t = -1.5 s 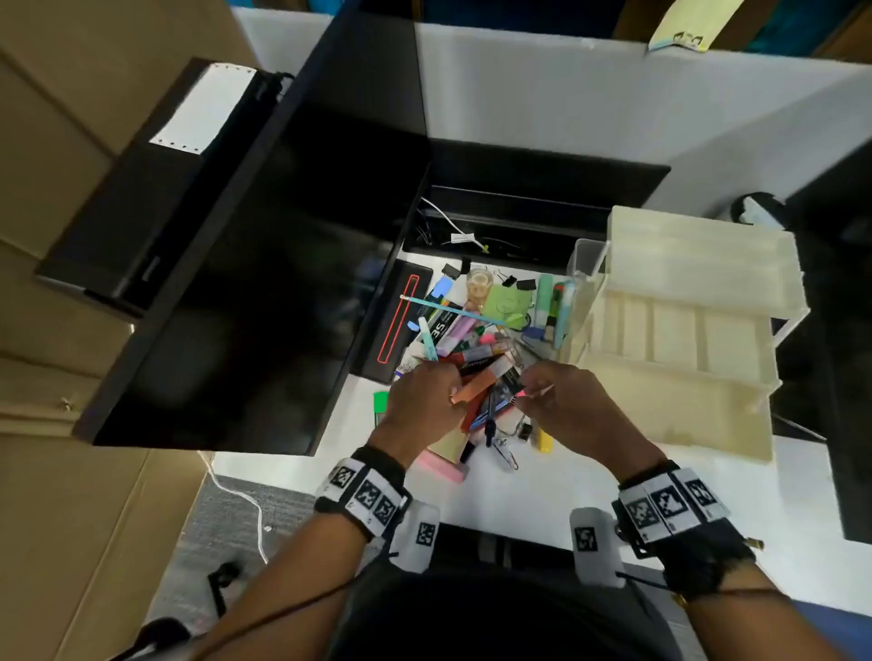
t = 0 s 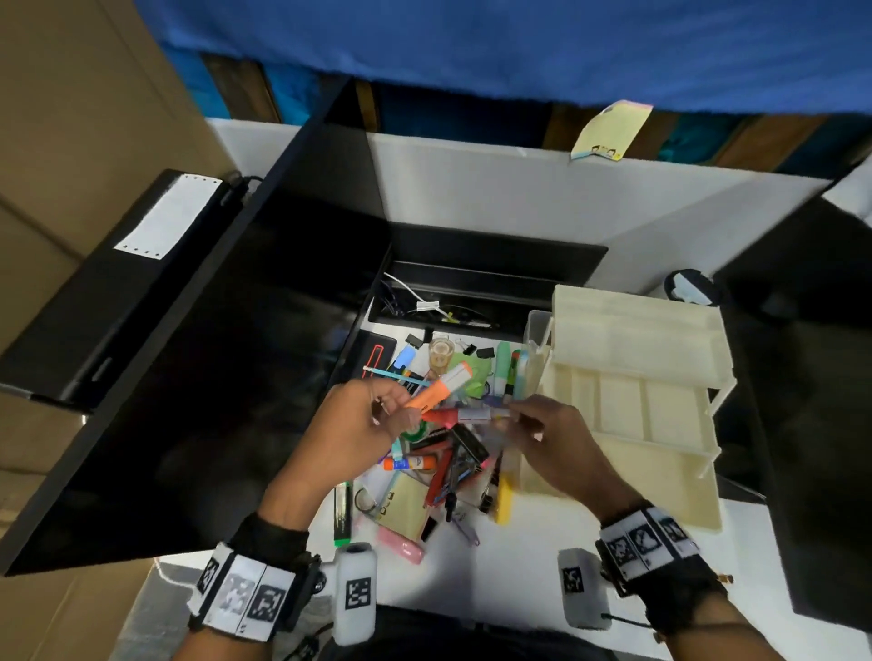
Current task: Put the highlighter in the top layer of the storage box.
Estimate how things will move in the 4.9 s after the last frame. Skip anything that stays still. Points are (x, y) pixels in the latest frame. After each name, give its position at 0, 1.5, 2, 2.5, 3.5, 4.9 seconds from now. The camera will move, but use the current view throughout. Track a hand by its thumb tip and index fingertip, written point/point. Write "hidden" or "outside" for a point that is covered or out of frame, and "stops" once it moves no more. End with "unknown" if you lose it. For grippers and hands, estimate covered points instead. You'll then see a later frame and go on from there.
orange highlighter: (439, 390) (599, 325) (591, 328) stops
red and white pen: (463, 414) (664, 309) (656, 311) stops
black highlighter with green cap: (342, 512) (342, 512) (342, 512) (342, 512) (332, 487) (584, 367)
metal drawing compass: hidden hidden hidden hidden (450, 490) (653, 288)
left hand: (417, 415)/(414, 418) (583, 321)/(576, 319) (563, 328)/(565, 325) (404, 436)/(407, 430) (353, 504)/(328, 493) (546, 386)/(559, 364)
right hand: (501, 423)/(498, 414) (703, 323)/(704, 311) (620, 342)/(620, 327) (561, 401)/(557, 394) (454, 502)/(467, 485) (666, 295)/(658, 290)

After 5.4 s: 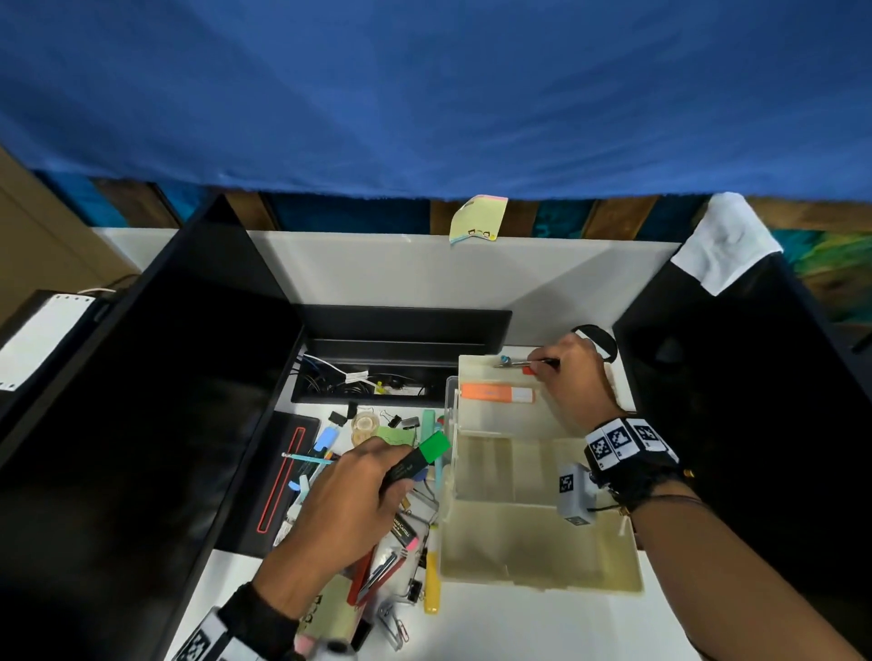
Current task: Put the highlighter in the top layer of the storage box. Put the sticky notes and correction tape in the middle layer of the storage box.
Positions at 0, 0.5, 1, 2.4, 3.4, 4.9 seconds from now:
black highlighter with green cap: (416, 461) (422, 446) (531, 437) (599, 455) (603, 473) (603, 473)
metal drawing compass: (526, 361) (509, 363) stops
yellow sticky note pad: hidden hidden hidden hidden (336, 610) (389, 572)
left hand: (411, 479)/(424, 453) (421, 463)/(429, 438) (535, 469)/(535, 446) (464, 526)/(466, 503) (338, 630)/(310, 598) (366, 572)/(373, 544)
right hand: (533, 367)/(529, 365) (518, 366)/(524, 355) (531, 443)/(525, 456) (593, 458)/(603, 479) (363, 598)/(352, 589) (392, 572)/(389, 556)

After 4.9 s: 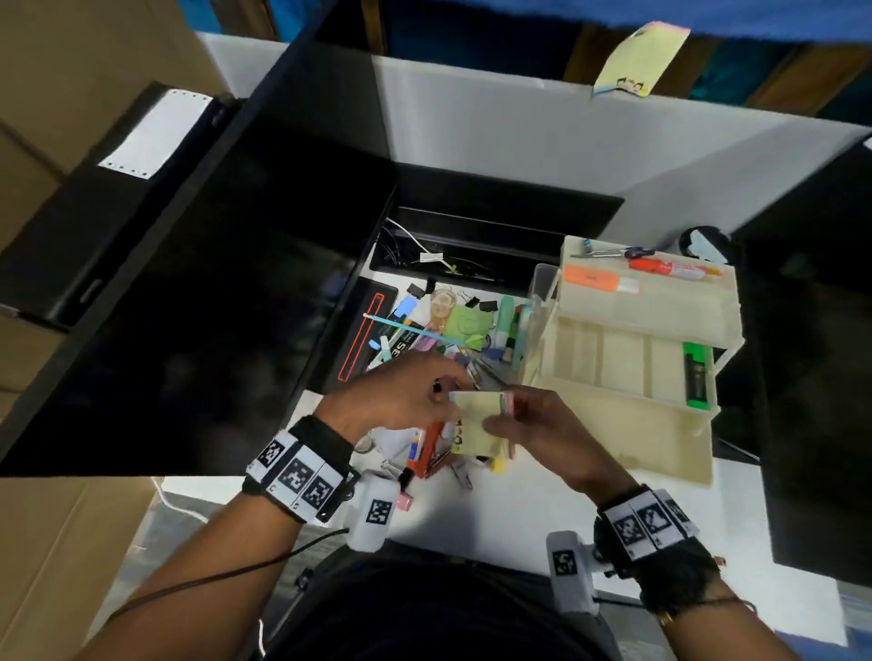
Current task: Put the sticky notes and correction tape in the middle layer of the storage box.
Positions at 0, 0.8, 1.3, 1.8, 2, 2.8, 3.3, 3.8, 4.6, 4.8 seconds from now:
yellow sticky note pad: (480, 423) (542, 409) (542, 405) stops
black highlighter with pink cap: (463, 381) (463, 381) (463, 381) (463, 381) (463, 381) (461, 373) (517, 362) (572, 344) (617, 312) (682, 311)
left hand: (460, 418)/(466, 397) (490, 426)/(463, 419) (468, 437)/(444, 431) (410, 439)/(394, 417) (405, 445)/(389, 423) (384, 428)/(370, 415) (465, 432)/(486, 402) (467, 434)/(494, 395) (483, 411)/(499, 400) (489, 399)/(502, 387)
right hand: (485, 421)/(482, 409) (559, 415)/(555, 417) (552, 399)/(560, 419) (552, 408)/(566, 428) (555, 404)/(573, 431) (461, 383)/(476, 375) (512, 387)/(529, 395) (565, 368)/(589, 376) (625, 320)/(609, 328) (683, 322)/(675, 317)

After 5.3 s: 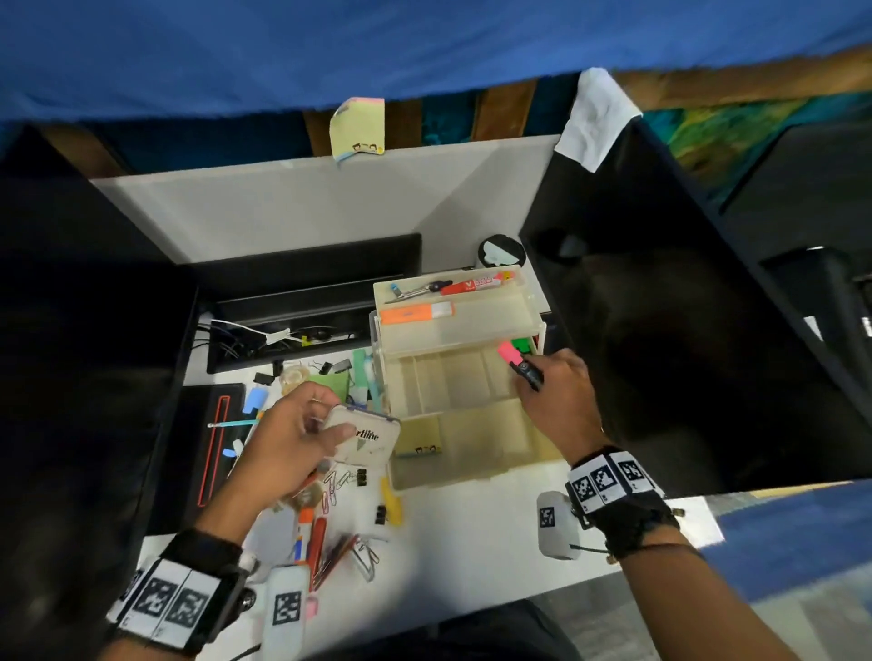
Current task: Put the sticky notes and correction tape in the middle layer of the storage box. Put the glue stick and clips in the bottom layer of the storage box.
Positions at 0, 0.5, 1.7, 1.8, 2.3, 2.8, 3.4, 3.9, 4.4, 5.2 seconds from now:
white Artline stamp pad tin: (362, 436) (391, 434) (475, 429) (472, 428) (465, 432) stops
red stapler: (322, 552) (322, 552) (322, 552) (322, 552) (322, 552) (322, 552) (316, 564) (323, 563) (356, 472) (522, 426)
orange glue stick: (302, 534) (302, 534) (302, 534) (302, 534) (302, 534) (302, 534) hidden hidden (299, 481) (422, 457)
left hand: (352, 430)/(343, 409) (381, 429)/(372, 404) (414, 479)/(409, 451) (413, 478)/(408, 452) (382, 483)/(388, 460) (270, 538)/(265, 530) (294, 549)/(275, 550) (302, 555)/(279, 540) (284, 487)/(268, 529) (408, 459)/(384, 478)
right hand: (519, 379)/(524, 371) (497, 369)/(519, 357) (476, 430)/(484, 437) (470, 431)/(484, 442) (469, 434)/(492, 426) (375, 512)/(381, 513) (354, 588)/(322, 542) (341, 585)/(318, 551) (347, 502)/(352, 475) (528, 401)/(506, 418)

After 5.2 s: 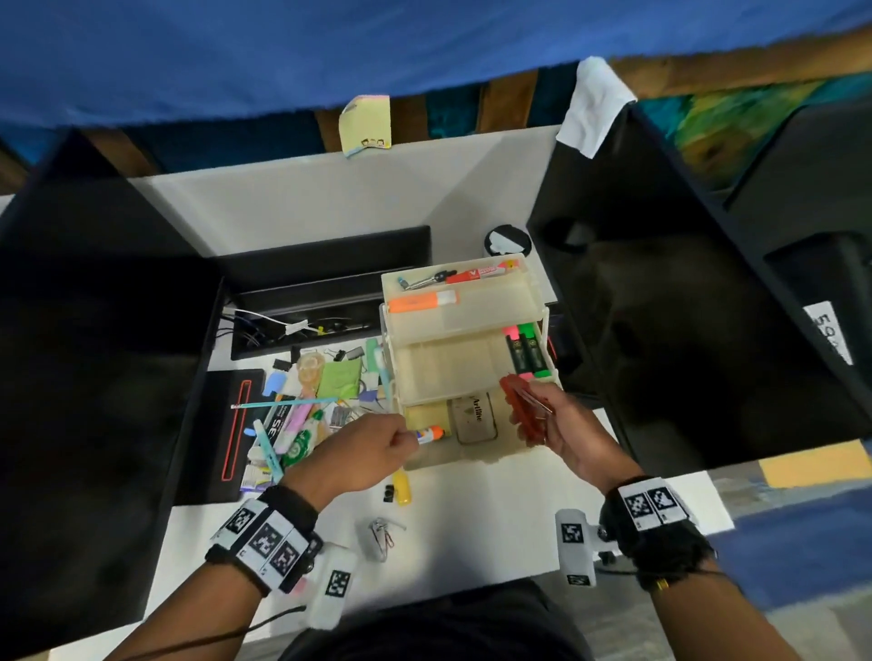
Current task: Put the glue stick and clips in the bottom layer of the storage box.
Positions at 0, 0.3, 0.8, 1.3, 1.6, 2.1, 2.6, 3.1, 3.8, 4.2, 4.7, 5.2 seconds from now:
red stapler: (525, 408) (532, 404) (538, 398) (515, 403) (513, 402) (502, 404) stops
orange glue stick: (426, 435) (429, 438) (431, 436) (434, 437) (434, 433) (436, 431) (426, 446) (438, 462) stops
pastel pink highlighter: (281, 589) (281, 589) (281, 589) (281, 589) (281, 589) (281, 589) (281, 589) (281, 589) (281, 589) (285, 590) (291, 592) (302, 516)
small silver metal clip: (381, 537) (381, 537) (381, 537) (381, 537) (381, 537) (381, 537) (381, 537) (381, 537) (381, 537) (378, 530) (372, 519) (366, 507)
left hand: (412, 435)/(389, 453) (416, 438)/(399, 457) (415, 438)/(400, 451) (420, 440)/(408, 450) (422, 440)/(411, 450) (424, 432)/(419, 434) (418, 437)/(413, 429) (414, 450)/(409, 449) (258, 498)/(258, 492) (277, 607)/(294, 566) (280, 602)/(294, 583) (308, 536)/(308, 513)
right hand: (529, 382)/(508, 400) (537, 382)/(516, 397) (520, 398)/(526, 405) (509, 399)/(531, 414) (507, 397)/(529, 413) (492, 394)/(507, 420) (499, 403)/(518, 416) (457, 442)/(449, 439) (389, 455)/(397, 460) (351, 554)/(374, 514) (380, 535)/(382, 521) (358, 504)/(388, 504)

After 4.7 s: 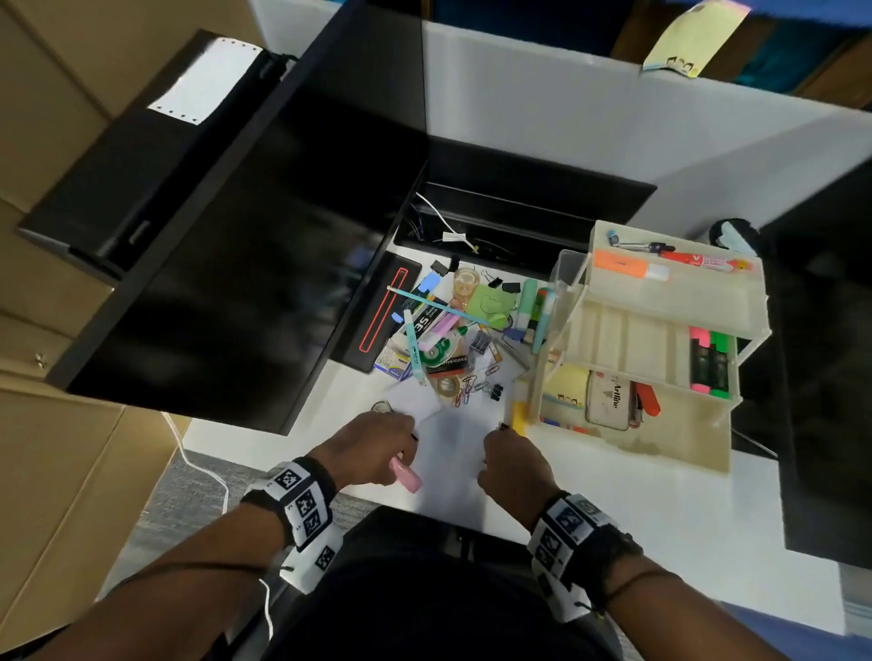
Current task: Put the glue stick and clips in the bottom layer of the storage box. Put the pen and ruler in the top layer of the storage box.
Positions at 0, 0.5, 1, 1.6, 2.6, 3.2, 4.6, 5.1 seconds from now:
pastel pink highlighter: (405, 474) (447, 417) (569, 357) (639, 362) (694, 314) (681, 287) (718, 294) (718, 294)
small silver metal clip: (501, 449) (512, 438) (699, 422) (666, 434) hidden hidden hidden hidden
left hand: (387, 476)/(402, 466) (444, 436)/(446, 416) (580, 373)/(589, 357) (663, 388)/(660, 359) (720, 323)/(717, 309) (656, 329)/(638, 280) (624, 310)/(618, 263) (399, 391)/(394, 379)
right hand: (488, 464)/(492, 453) (510, 432)/(540, 446) (710, 390)/(697, 391) (670, 434)/(664, 433) (754, 316)/(755, 301) (736, 285)/(746, 282) (682, 279)/(683, 272) (467, 357)/(466, 358)

